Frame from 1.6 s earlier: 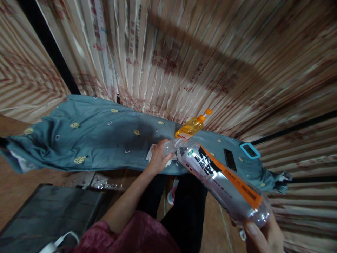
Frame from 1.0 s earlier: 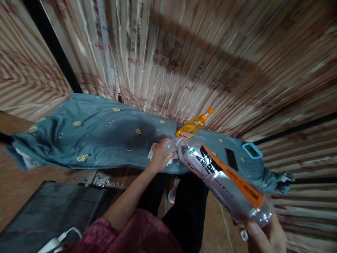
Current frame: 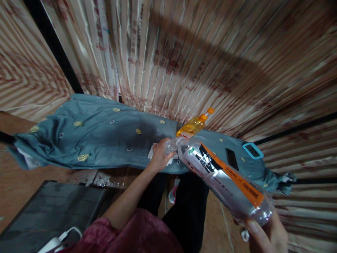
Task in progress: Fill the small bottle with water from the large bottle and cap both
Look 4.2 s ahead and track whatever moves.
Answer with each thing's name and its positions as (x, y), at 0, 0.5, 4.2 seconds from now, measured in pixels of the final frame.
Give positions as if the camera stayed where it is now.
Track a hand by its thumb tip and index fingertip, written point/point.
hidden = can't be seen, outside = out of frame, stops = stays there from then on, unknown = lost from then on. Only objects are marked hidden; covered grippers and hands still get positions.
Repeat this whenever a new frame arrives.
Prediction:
right hand: (243, 210)/(249, 188) (246, 208)/(249, 188) (249, 213)/(242, 197)

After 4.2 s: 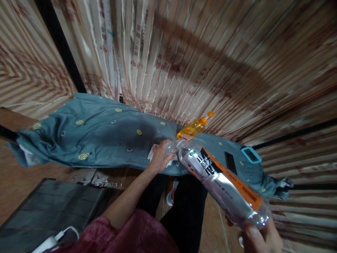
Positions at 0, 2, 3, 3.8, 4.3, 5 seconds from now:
right hand: (246, 216)/(240, 200) (250, 211)/(245, 191) (250, 207)/(247, 187) (249, 207)/(246, 187) (245, 210)/(249, 187) (248, 206)/(252, 185)

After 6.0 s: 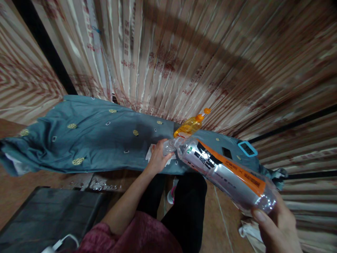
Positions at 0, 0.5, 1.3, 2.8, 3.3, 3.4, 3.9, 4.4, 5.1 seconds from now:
right hand: (249, 201)/(253, 177) (249, 201)/(250, 177) (252, 199)/(252, 174) (250, 198)/(255, 172) (248, 200)/(256, 172) (248, 200)/(256, 171) (247, 201)/(256, 170) (250, 201)/(258, 168) (247, 202)/(260, 167)

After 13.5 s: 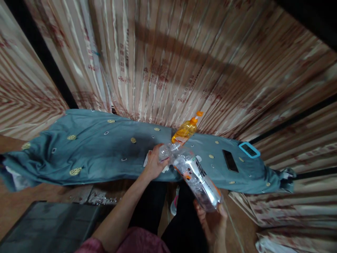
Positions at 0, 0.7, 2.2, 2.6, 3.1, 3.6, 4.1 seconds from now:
large clear bottle with orange and silver label: (196, 178) (192, 184) (136, 129) (146, 129) (143, 132) stops
left hand: (168, 160)/(165, 146) (165, 167)/(151, 145) (145, 142)/(132, 129) (150, 141)/(139, 127) (148, 145)/(132, 130) (132, 155)/(134, 160) (141, 152)/(128, 140)
right hand: (220, 203)/(210, 190) (210, 214)/(194, 194) (185, 184)/(189, 176) (186, 190)/(189, 183) (199, 165)/(202, 163) (196, 161)/(199, 158) (195, 160)/(198, 157)

